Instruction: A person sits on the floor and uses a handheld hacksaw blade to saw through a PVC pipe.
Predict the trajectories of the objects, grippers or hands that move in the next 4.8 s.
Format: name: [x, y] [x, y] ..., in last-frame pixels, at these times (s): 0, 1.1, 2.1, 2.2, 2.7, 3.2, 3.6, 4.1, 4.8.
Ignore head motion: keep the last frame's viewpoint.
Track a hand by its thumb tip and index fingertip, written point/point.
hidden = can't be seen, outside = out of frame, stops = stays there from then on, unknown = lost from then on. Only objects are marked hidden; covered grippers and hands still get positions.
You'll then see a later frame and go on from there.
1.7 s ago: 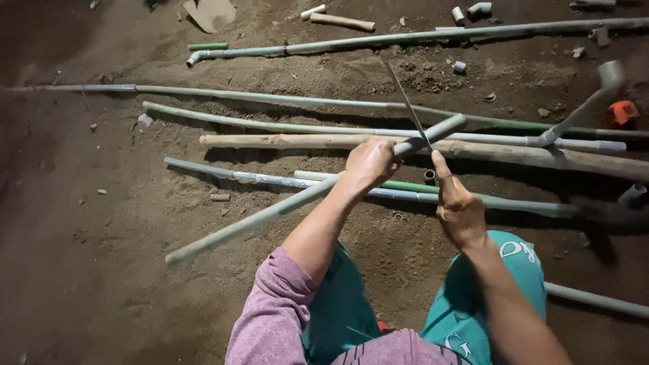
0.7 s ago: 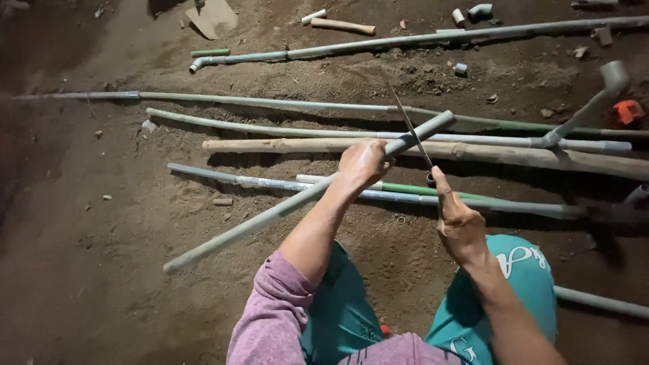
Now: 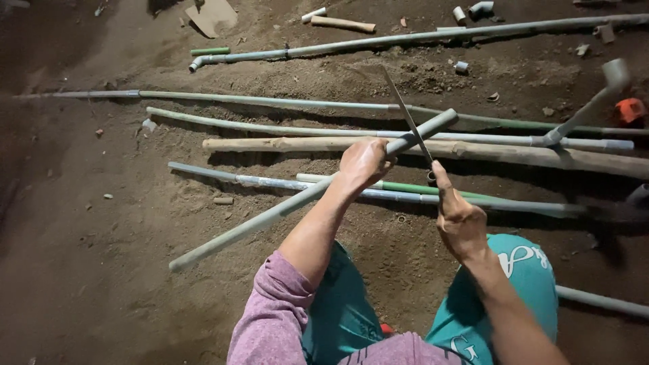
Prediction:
handheld hacksaw blade: [411, 120] [409, 110] [410, 120] [412, 106] [411, 111] [410, 124] stops

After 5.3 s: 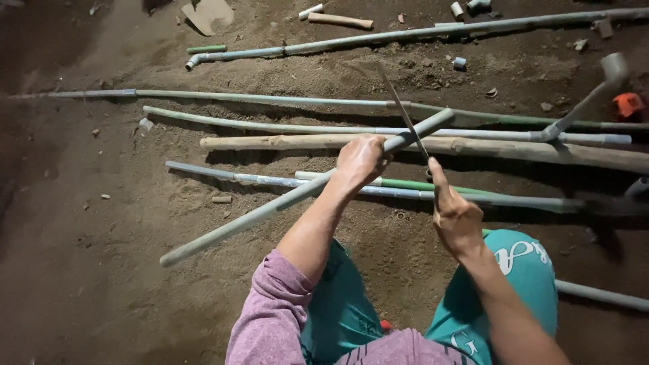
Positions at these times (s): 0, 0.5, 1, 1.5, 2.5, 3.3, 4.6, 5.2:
handheld hacksaw blade: [406, 116] [405, 100] [403, 99] [403, 113] [402, 106] [401, 107] [400, 102] [400, 118]

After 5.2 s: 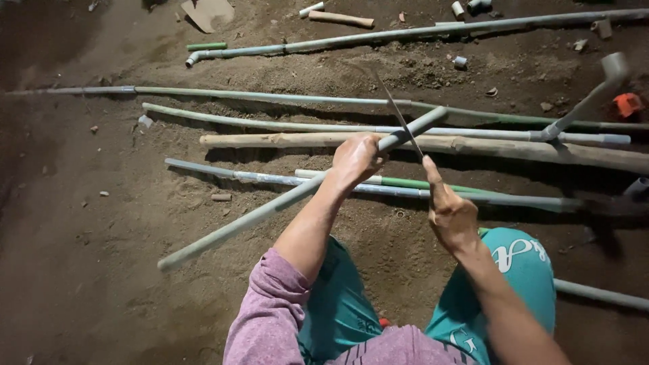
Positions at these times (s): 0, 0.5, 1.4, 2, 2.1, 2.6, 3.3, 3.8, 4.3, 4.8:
gray PVC pipe length: [303, 190] [312, 189] [307, 188] [307, 189] [306, 188] [308, 183] [309, 186] [325, 204] [391, 174] [394, 186]
handheld hacksaw blade: [401, 117] [401, 101] [400, 107] [397, 100] [400, 108] [403, 115] [408, 107] [404, 139] [396, 146] [389, 161]
left hand: [384, 161]/[382, 149] [387, 163]/[385, 153] [384, 159]/[383, 151] [382, 158]/[381, 149] [382, 158]/[381, 147] [382, 157]/[380, 149] [378, 136]/[380, 137] [393, 160]/[377, 168] [395, 179]/[392, 180] [395, 188]/[398, 196]
right hand: [437, 188]/[423, 154] [434, 182]/[422, 147] [432, 185]/[423, 150] [433, 180]/[419, 146] [433, 184]/[420, 150] [436, 186]/[423, 151] [447, 169]/[436, 138] [449, 180]/[421, 148] [452, 198]/[420, 169] [448, 208]/[420, 182]

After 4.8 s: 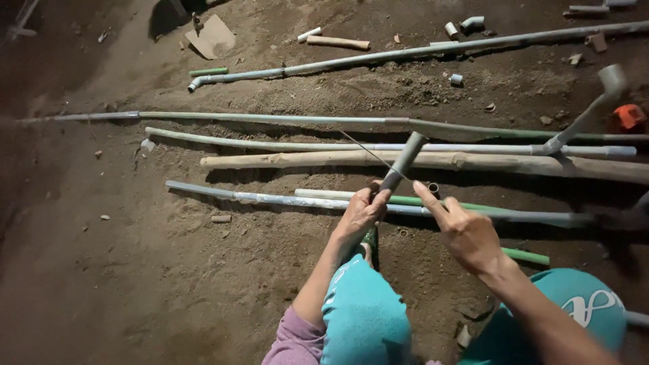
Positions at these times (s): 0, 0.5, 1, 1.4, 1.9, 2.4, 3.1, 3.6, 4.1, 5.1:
handheld hacksaw blade: [381, 160] [374, 156] [384, 168] [386, 170] [372, 168] [381, 168] [370, 169] [374, 171] [380, 175] [372, 170]
left hand: [389, 188]/[392, 196] [382, 186]/[391, 183] [379, 194]/[387, 192] [380, 191]/[387, 191] [382, 188]/[386, 200] [389, 191]/[396, 199] [393, 200]/[399, 206] [390, 202]/[396, 204] [397, 200]/[401, 207] [390, 198]/[397, 202]
right hand: [444, 208]/[414, 181] [431, 201]/[406, 177] [440, 204]/[410, 184] [443, 203]/[412, 185] [438, 205]/[406, 188] [443, 203]/[414, 187] [440, 205]/[409, 190] [447, 206]/[416, 190] [448, 206]/[418, 190] [444, 210]/[415, 193]

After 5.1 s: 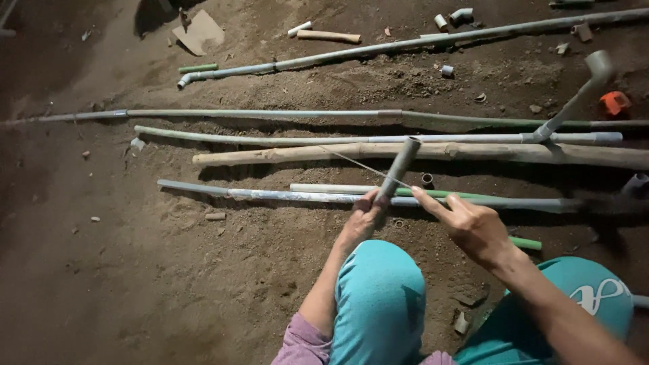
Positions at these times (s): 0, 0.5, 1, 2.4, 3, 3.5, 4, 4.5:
left hand: [388, 197]/[395, 201] [391, 198]/[395, 206] [393, 193]/[394, 205] [397, 209]/[397, 200] [388, 208]/[389, 199] [393, 210]/[398, 197] [389, 209]/[393, 200] [388, 214]/[391, 199]

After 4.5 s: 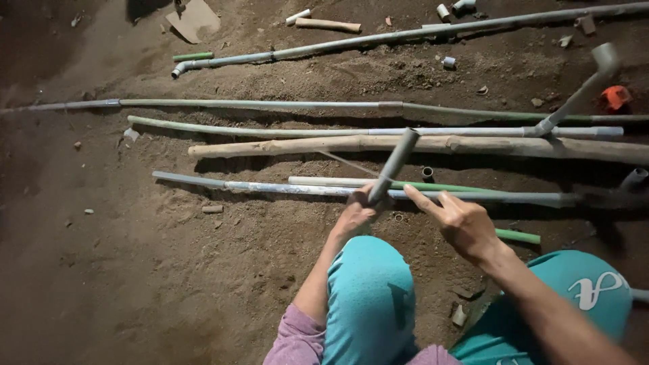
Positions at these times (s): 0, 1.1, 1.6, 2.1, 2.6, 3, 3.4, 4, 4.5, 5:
gray PVC pipe length: [377, 194] [376, 192] [382, 195] [372, 189] [384, 201] [375, 208] [355, 229] [349, 216] stops
handheld hacksaw blade: [366, 170] [366, 167] [366, 164] [368, 167] [449, 89] [440, 89] [433, 89] [448, 98] stops
left hand: [389, 212]/[392, 197] [390, 205]/[393, 197] [398, 205]/[399, 196] [387, 200]/[389, 192] [398, 210]/[392, 209] [371, 227]/[381, 222] [365, 266]/[368, 258] [352, 276]/[351, 271] [351, 274]/[350, 269] [354, 271]/[349, 272]
right hand: [437, 200]/[405, 185] [437, 199]/[407, 186] [432, 196]/[402, 182] [444, 200]/[410, 185] [434, 152]/[431, 150] [420, 138]/[419, 144] [415, 135]/[415, 142] [424, 136]/[424, 139] stops

